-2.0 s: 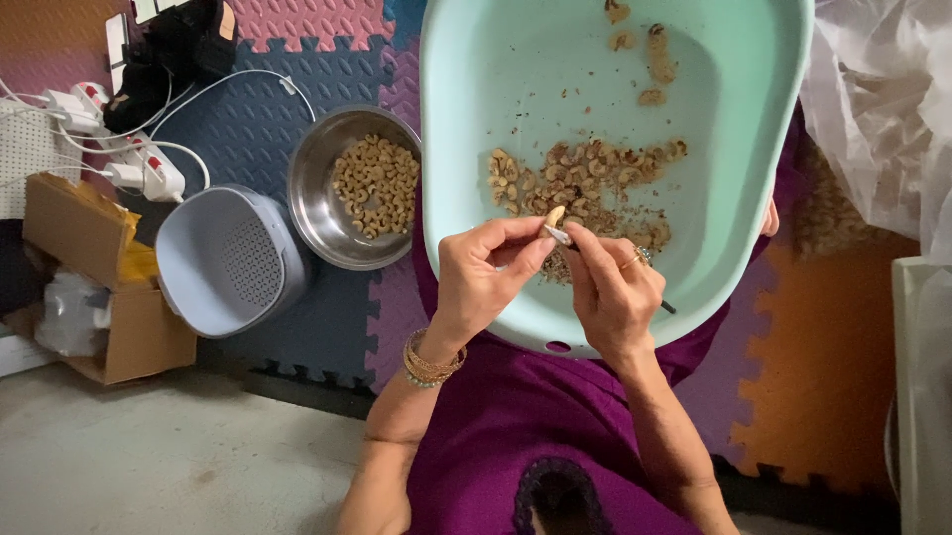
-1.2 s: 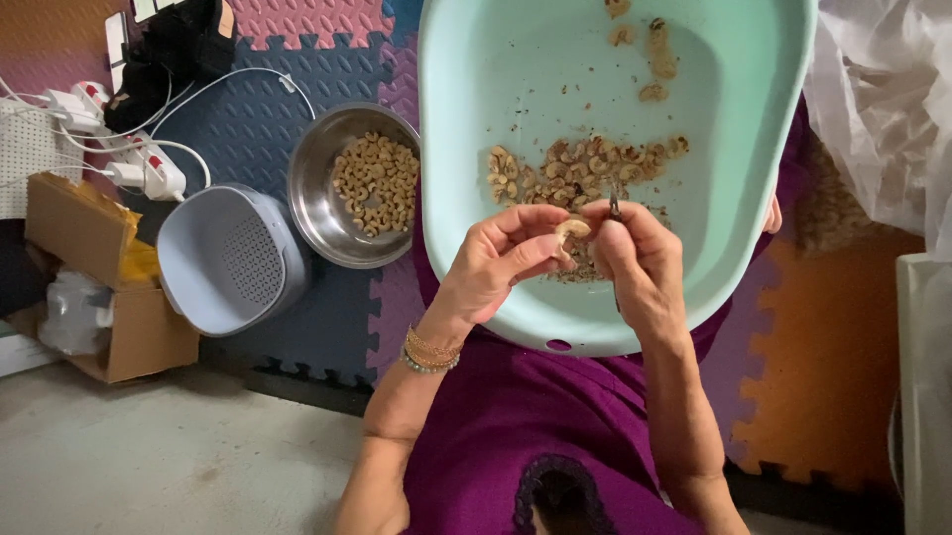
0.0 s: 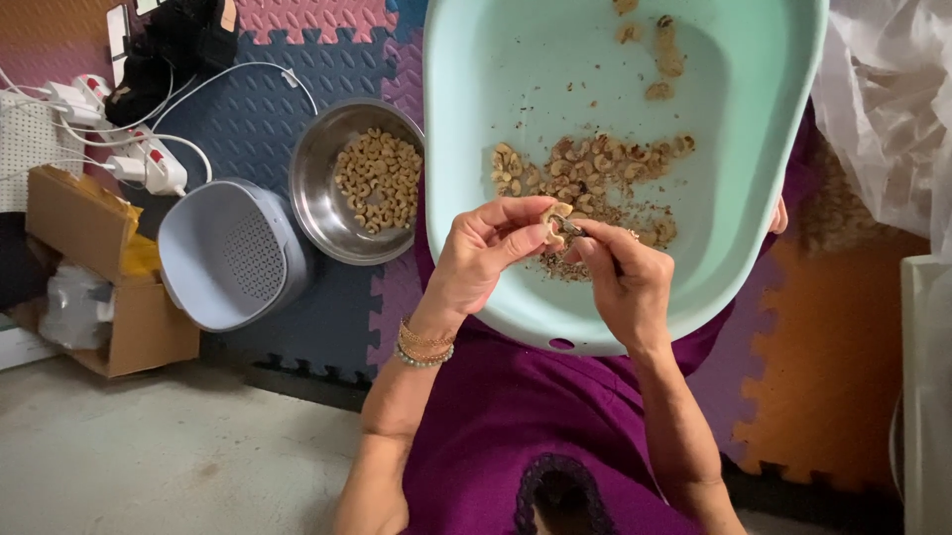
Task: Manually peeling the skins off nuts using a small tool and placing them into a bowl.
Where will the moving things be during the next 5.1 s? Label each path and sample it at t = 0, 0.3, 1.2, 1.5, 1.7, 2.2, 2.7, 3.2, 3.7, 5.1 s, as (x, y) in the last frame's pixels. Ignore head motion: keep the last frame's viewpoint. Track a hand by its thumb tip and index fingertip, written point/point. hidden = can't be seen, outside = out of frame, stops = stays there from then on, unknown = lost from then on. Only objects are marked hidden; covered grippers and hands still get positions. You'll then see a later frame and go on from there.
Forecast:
small black-handled peeling knife: (598, 245) (597, 246) (602, 243) (599, 239) (599, 239) (601, 241) (620, 257) (620, 255) (617, 255) (604, 239)
left hand: (543, 230)/(548, 201) (549, 227)/(555, 198) (554, 225)/(557, 194) (553, 224)/(556, 192) (555, 224)/(558, 192) (546, 223)/(556, 195) (555, 234)/(559, 200) stops

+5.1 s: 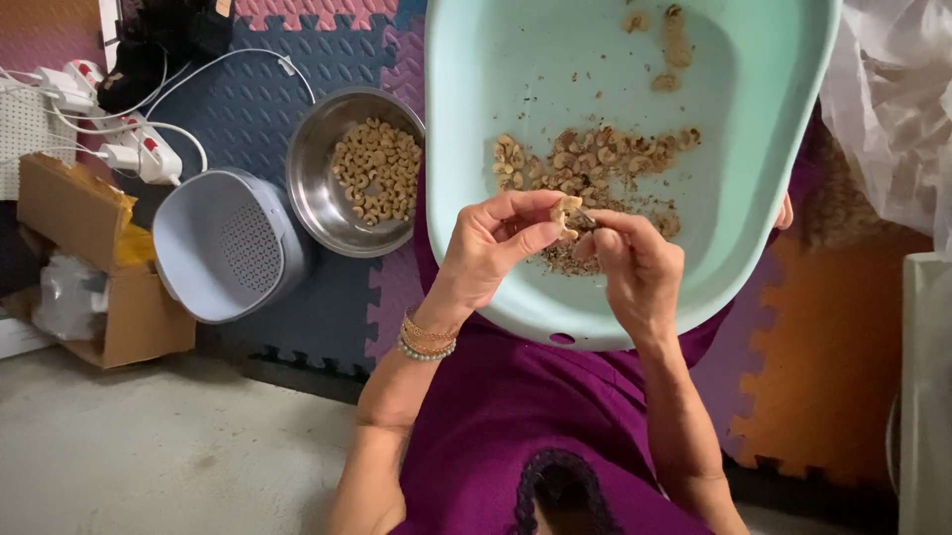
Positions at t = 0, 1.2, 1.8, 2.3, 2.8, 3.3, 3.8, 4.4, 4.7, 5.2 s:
small black-handled peeling knife: (607, 235) (603, 238) (642, 230) (712, 236) (704, 232) (668, 239) (609, 240) (629, 179) (647, 175) (624, 200)
cashew nut: (565, 211) (566, 211) (571, 189) (393, 193) hidden hidden hidden hidden hidden hidden
left hand: (559, 231)/(558, 197) (556, 228)/(559, 198) (560, 204)/(569, 180) (398, 200)/(389, 179) (404, 159)/(394, 137) (630, 73)/(643, 50) (575, 109)/(568, 112) (591, 153)/(599, 146) (589, 185)/(596, 163) (570, 170)/(573, 148)
right hand: (598, 225)/(585, 213) (591, 227)/(581, 219) (631, 216)/(625, 200) (758, 211)/(736, 197) (751, 205)/(729, 191) (708, 209)/(691, 198) (637, 195)/(621, 185) (600, 171)/(604, 155) (612, 171)/(620, 151) (618, 196)/(609, 164)

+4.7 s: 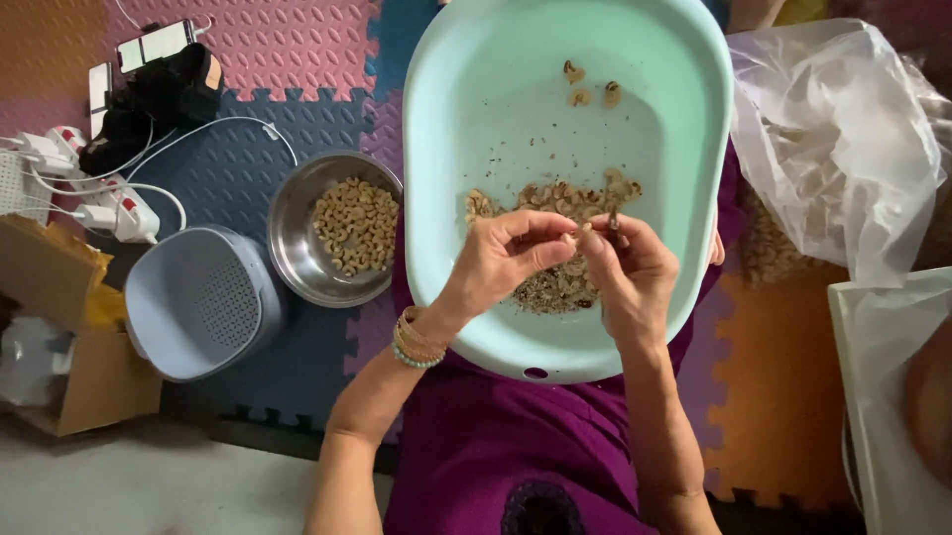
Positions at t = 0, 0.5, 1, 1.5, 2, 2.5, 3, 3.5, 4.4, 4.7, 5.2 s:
small black-handled peeling knife: (616, 242) (598, 262) (606, 280) (612, 274) (610, 260) (601, 263) (606, 290) (611, 295) (614, 289) stops
cashew nut: (582, 232) (565, 227) (567, 225) (570, 246) (577, 241) (570, 243) (564, 244) stops
left hand: (568, 249)/(573, 231) (551, 236)/(553, 218) (555, 240)/(552, 223) (559, 258)/(564, 247) (563, 257)/(568, 235) (559, 246)/(563, 224) (548, 241)/(557, 222) (548, 243)/(557, 224) (547, 246)/(557, 228) (545, 241)/(554, 223) (551, 260)/(556, 230)
right hand: (586, 238)/(593, 221) (592, 259)/(584, 232) (590, 257)/(583, 234) (597, 252)/(587, 227) (590, 254)/(590, 231) (576, 265)/(580, 258) (587, 278)/(577, 260) (584, 276)/(574, 260) (583, 268)/(570, 254) (585, 263)/(573, 246) (580, 270)/(571, 260)

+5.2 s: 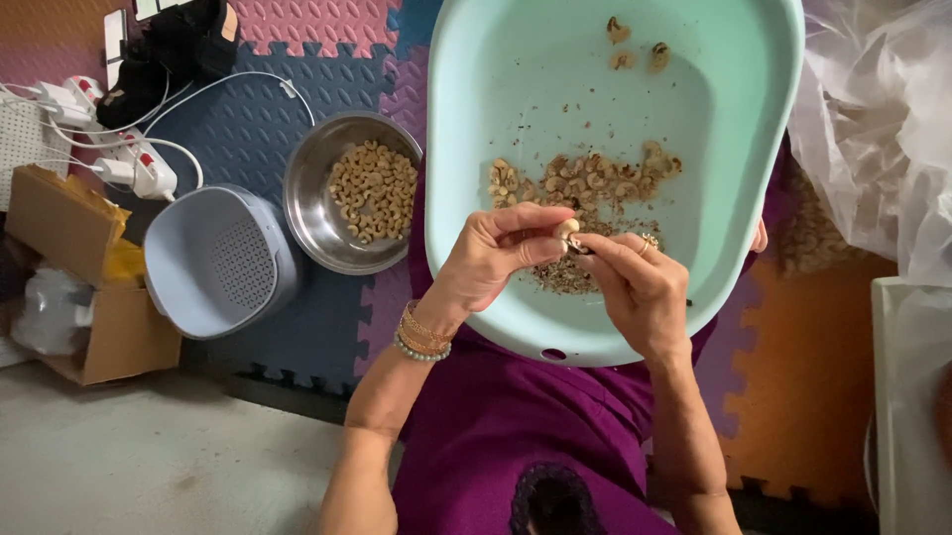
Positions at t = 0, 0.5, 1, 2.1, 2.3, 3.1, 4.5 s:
small black-handled peeling knife: (622, 270) (622, 272) (629, 272) (599, 280) (603, 280) (592, 256) (607, 277)
cashew nut: (567, 229) (566, 223) (563, 227) (569, 241) (571, 235) (564, 233) (548, 220)
left hand: (558, 243)/(563, 210) (565, 241)/(564, 207) (561, 248)/(560, 213) (561, 235)/(573, 229) (559, 238)/(572, 223) (559, 244)/(566, 220) (543, 240)/(544, 216)
right hand: (589, 254)/(579, 242) (591, 251)/(580, 237) (592, 248)/(581, 234) (573, 253)/(576, 241) (582, 247)/(580, 239) (582, 245)/(568, 221) (579, 256)/(566, 234)

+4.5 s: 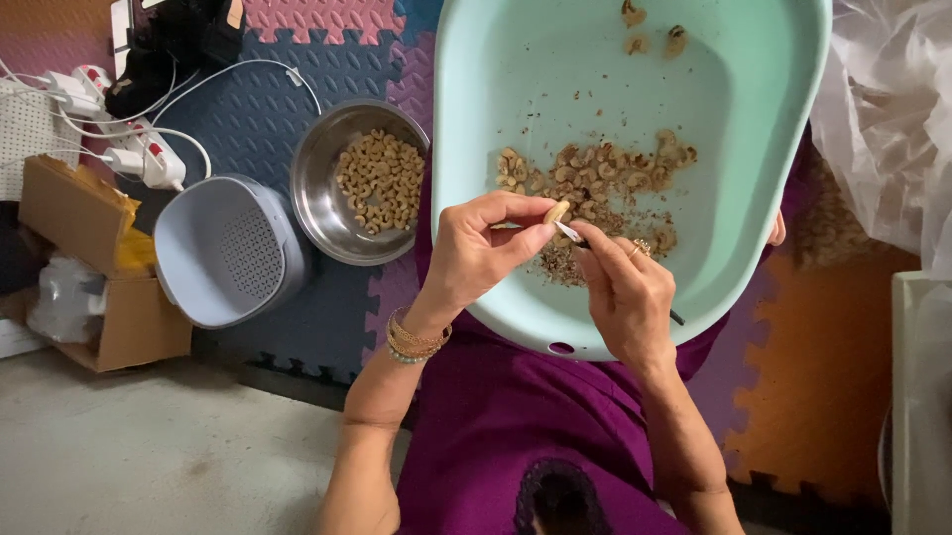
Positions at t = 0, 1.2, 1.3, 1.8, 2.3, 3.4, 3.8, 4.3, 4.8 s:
small black-handled peeling knife: (617, 272) (600, 258) (599, 254) (610, 267) (612, 256) (605, 271) (603, 260) (609, 270) (620, 255)
right hand: (588, 249)/(575, 226) (580, 242)/(568, 225) (581, 243)/(562, 230) (583, 240)/(567, 223) (597, 244)/(582, 231) (576, 240)/(565, 222) (583, 243)/(572, 229) (581, 247)/(569, 233) (605, 232)/(592, 210)

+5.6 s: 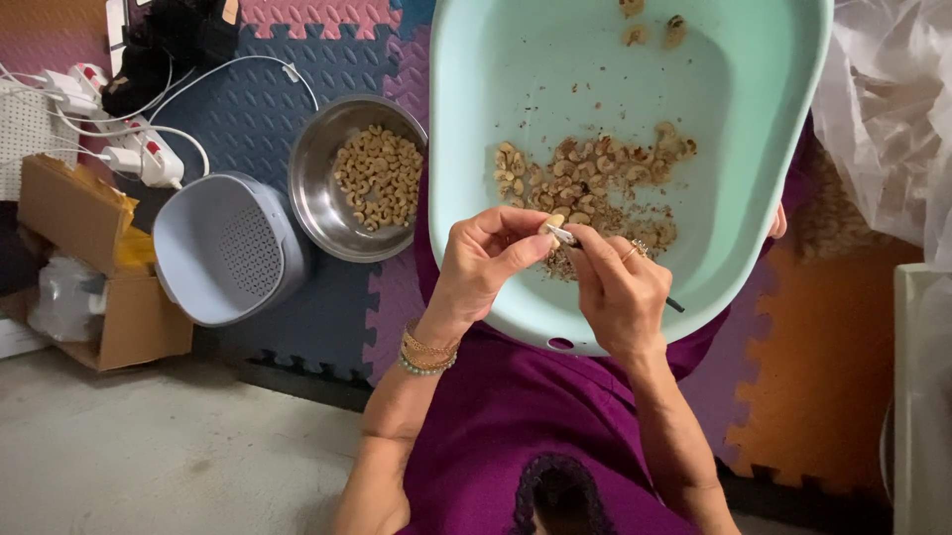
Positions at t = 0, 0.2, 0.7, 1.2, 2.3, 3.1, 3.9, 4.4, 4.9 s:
small black-handled peeling knife: (613, 267) (624, 255) (616, 255) (615, 247) (613, 269) (610, 279) (631, 277) (633, 268) (640, 279)
cashew nut: (552, 224) (559, 237) (567, 234) (562, 240) (570, 228) (559, 230) (564, 233) (566, 235) (571, 231)
left hand: (552, 244)/(550, 220) (558, 254)/(558, 233) (555, 233)/(560, 213) (545, 236)/(553, 225) (560, 257)/(565, 212) (558, 253)/(560, 213) (558, 259)/(561, 216) (570, 265)/(565, 220) (573, 261)/(566, 208)
right hand: (583, 244)/(570, 228) (600, 231)/(589, 211) (574, 240)/(580, 231) (584, 230)/(580, 225) (592, 254)/(584, 230) (597, 266)/(583, 245) (596, 249)/(582, 230) (611, 243)/(606, 225) (600, 259)/(584, 243)

